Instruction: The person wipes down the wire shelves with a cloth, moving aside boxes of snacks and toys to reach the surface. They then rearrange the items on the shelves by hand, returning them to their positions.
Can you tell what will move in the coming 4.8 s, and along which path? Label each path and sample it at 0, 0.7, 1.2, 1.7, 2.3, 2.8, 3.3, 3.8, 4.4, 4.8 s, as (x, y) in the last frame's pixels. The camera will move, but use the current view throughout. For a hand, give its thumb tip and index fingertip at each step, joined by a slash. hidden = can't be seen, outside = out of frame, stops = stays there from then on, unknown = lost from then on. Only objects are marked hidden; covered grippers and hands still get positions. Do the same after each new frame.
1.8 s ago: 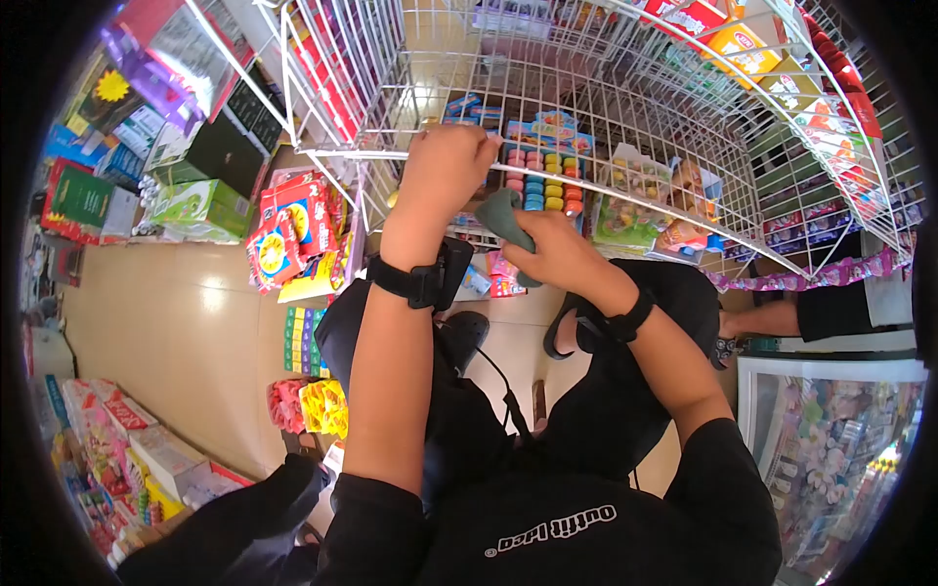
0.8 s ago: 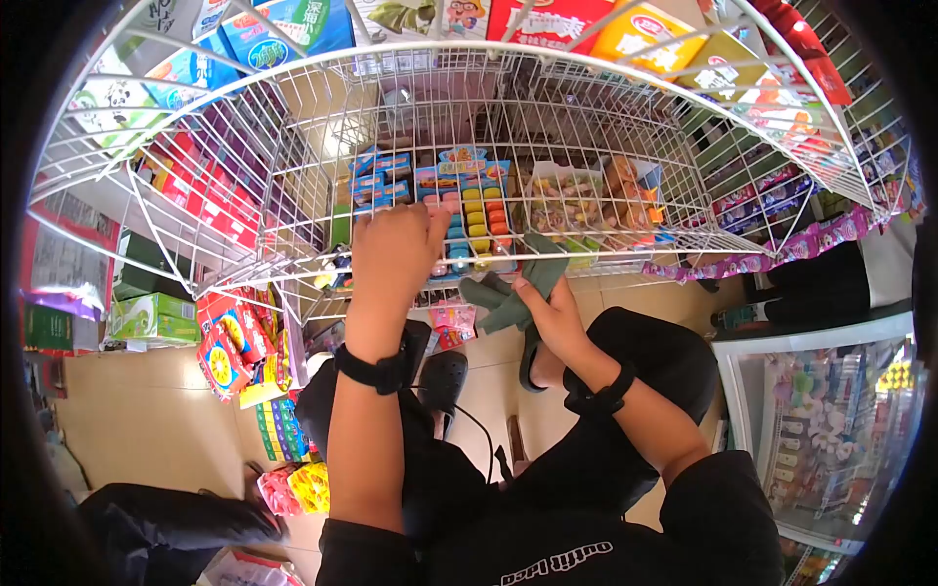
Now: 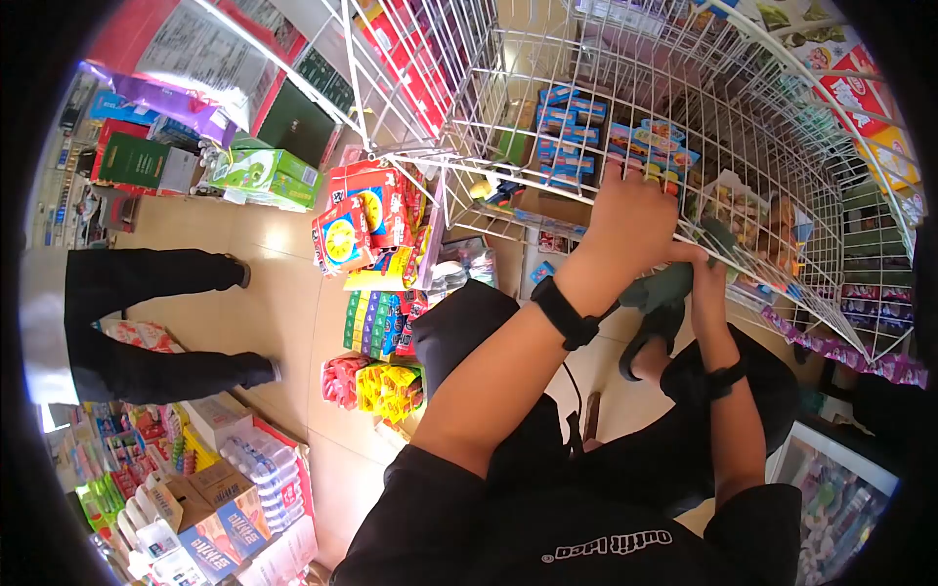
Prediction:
dark green cloth: (671, 280) (708, 302) (709, 299) (672, 301) (810, 358) (810, 331) (842, 293) (794, 240) (782, 228) (787, 233)
left hand: (691, 252)/(651, 209) (692, 255)/(655, 210) (689, 254)/(660, 214) (690, 254)/(663, 210) (762, 360)/(769, 309) (792, 325)/(786, 317) (777, 310)/(776, 287) (774, 299)/(771, 280) (774, 303)/(772, 304) (773, 299)/(768, 294)
right hand: (697, 244)/(702, 231) (716, 280)/(718, 272) (718, 285)/(723, 276) (678, 283)/(686, 280) (838, 349)/(835, 314) (788, 358)/(816, 318) (847, 256)/(847, 239) (780, 207)/(782, 190) (767, 188)/(768, 185) (777, 196)/(777, 191)

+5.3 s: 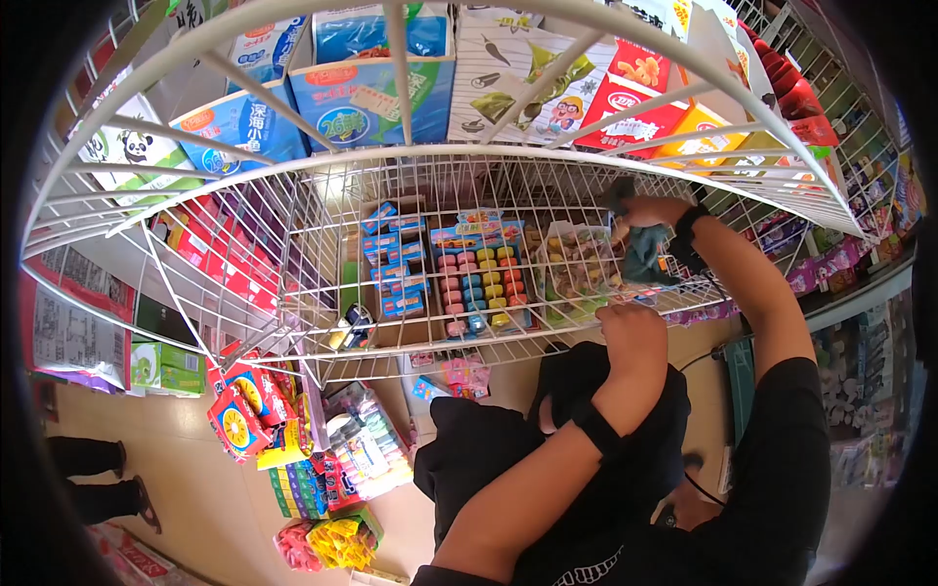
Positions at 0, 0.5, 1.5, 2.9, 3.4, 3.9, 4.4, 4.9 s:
dark green cloth: (640, 246) (633, 253) (647, 248) (651, 246) (663, 247) (657, 249) (666, 242) (659, 252)
right hand: (624, 226)/(632, 217) (620, 233)/(617, 222) (640, 239)/(636, 220) (637, 221)/(637, 212) (651, 223)/(651, 221) (646, 235)/(640, 228) (658, 204)/(659, 187) (651, 234)/(651, 220)

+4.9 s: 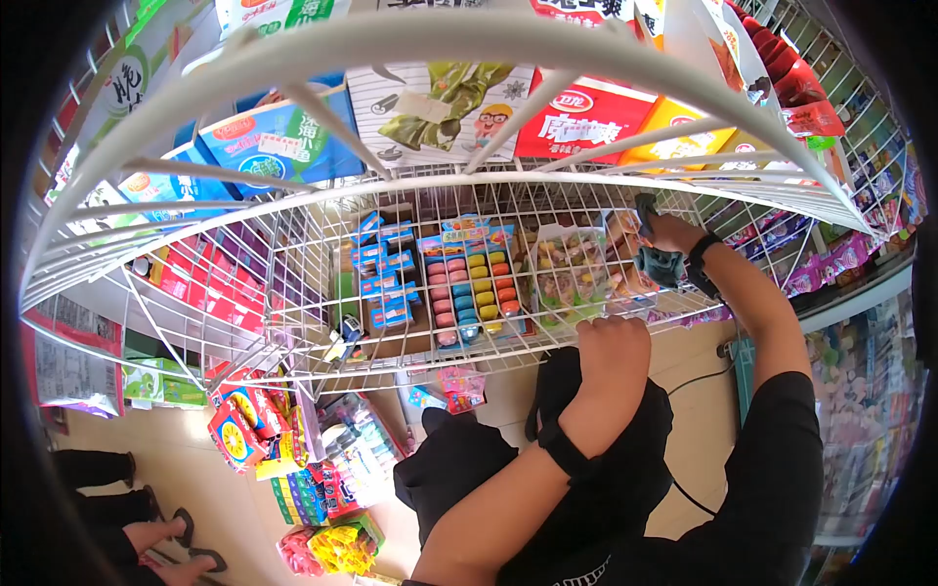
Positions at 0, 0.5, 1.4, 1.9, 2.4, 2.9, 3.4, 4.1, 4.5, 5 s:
dark green cloth: (655, 253) (657, 250) (678, 248) (676, 251) (675, 242) (681, 249) (678, 250) (691, 248) (700, 247) (691, 256)
right hand: (646, 235)/(646, 220) (640, 227)/(643, 212) (672, 223)/(671, 210) (660, 235)/(661, 223) (670, 205)/(668, 200) (678, 227)/(674, 218) (675, 223)/(665, 211) (681, 220)/(684, 219) (710, 201)/(710, 199) (678, 223)/(681, 222)

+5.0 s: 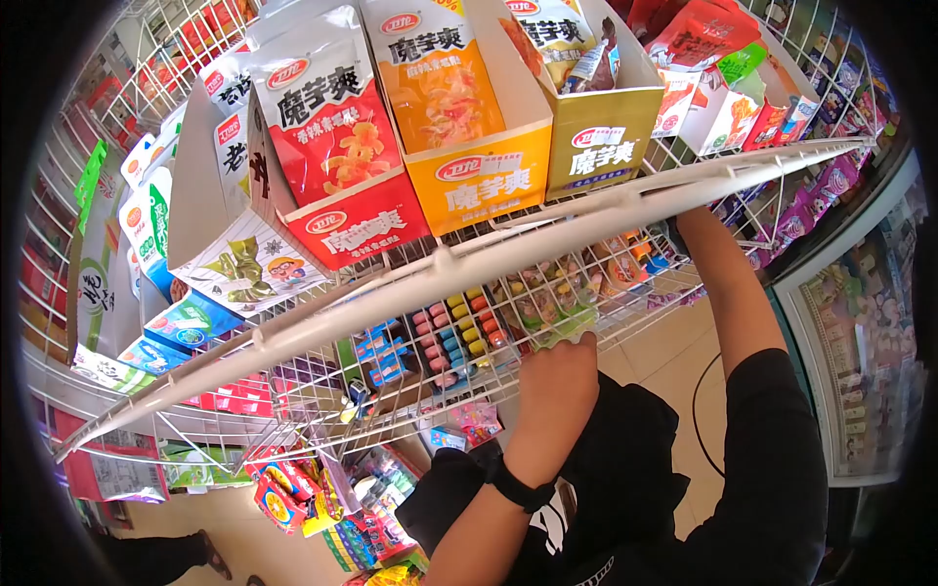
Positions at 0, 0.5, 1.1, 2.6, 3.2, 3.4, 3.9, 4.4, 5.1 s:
dark green cloth: (671, 231) (675, 227) hidden (664, 224) (539, 354) (561, 329) (626, 307) (764, 310) hidden
left hand: (572, 366)/(579, 348) (573, 363)/(579, 348) (570, 362)/(578, 349) (577, 357)/(580, 352) (547, 363)/(514, 349) (555, 362)/(519, 352) (570, 314)/(548, 324) (562, 321)/(555, 317) (557, 367)/(551, 353)
right hand: (647, 202)/(652, 199) (661, 202)/(659, 199) (671, 202)/(671, 197) (663, 208)/(650, 196) (569, 358)/(531, 326) (590, 335)/(563, 305) (636, 271)/(601, 278) (821, 271)/(796, 262) unknown

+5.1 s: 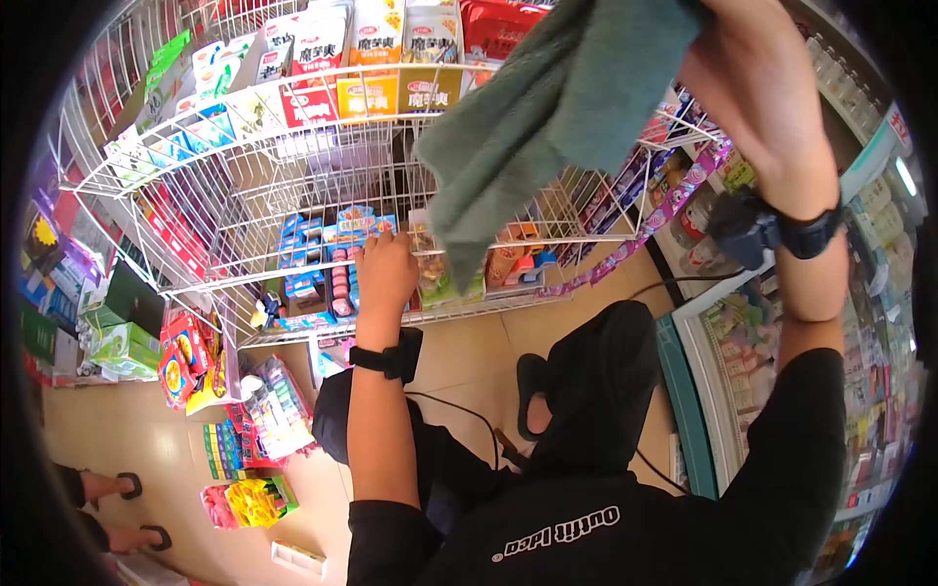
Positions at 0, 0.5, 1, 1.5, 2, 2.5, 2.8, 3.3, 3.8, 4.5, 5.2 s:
dark green cloth: (557, 110) (501, 277) (545, 235) (522, 201) (492, 179) (551, 199) (550, 217) (555, 222) (558, 235) (549, 205) (553, 222)
left hand: (405, 249)/(404, 239) (438, 262)/(437, 253) (501, 182)/(514, 207) (506, 156)/(511, 168) (499, 148)/(493, 154) (558, 209)/(548, 196) (562, 226)/(557, 217) (564, 232)/(557, 222) (575, 239)/(567, 233) (554, 221)/(559, 210) (560, 233)/(558, 222)
right hand: outside (490, 290)/(473, 276) (546, 233)/(533, 227) (563, 190)/(538, 195) (561, 234)/(565, 226) (559, 229)/(561, 225) (560, 228)/(562, 225) (568, 225)/(571, 225) (561, 233)/(563, 234) stops

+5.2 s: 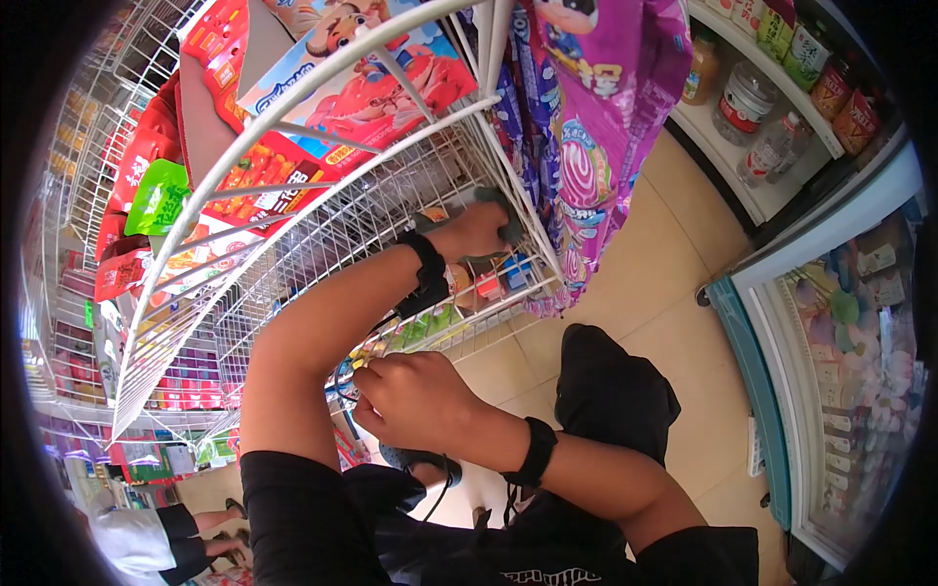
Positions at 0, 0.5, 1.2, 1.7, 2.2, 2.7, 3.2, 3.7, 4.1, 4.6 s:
dark green cloth: (494, 227) (500, 240) (496, 259) (491, 261) (471, 248) (486, 250) (408, 205) (461, 186) (475, 208) (473, 203)
left hand: (508, 240)/(503, 222) (502, 256)/(519, 234) (536, 249)/(528, 251) (523, 267)/(502, 252) (511, 223)/(475, 229) (504, 223)/(493, 215) (438, 147)/(430, 134) (472, 167)/(470, 161) (493, 202)/(487, 184) (479, 202)/(478, 186)
right hand: (368, 394)/(375, 385) (365, 393)/(373, 387) (358, 397)/(372, 391) (395, 350)/(402, 315) (407, 344)/(413, 314) (407, 335)/(420, 327) stops

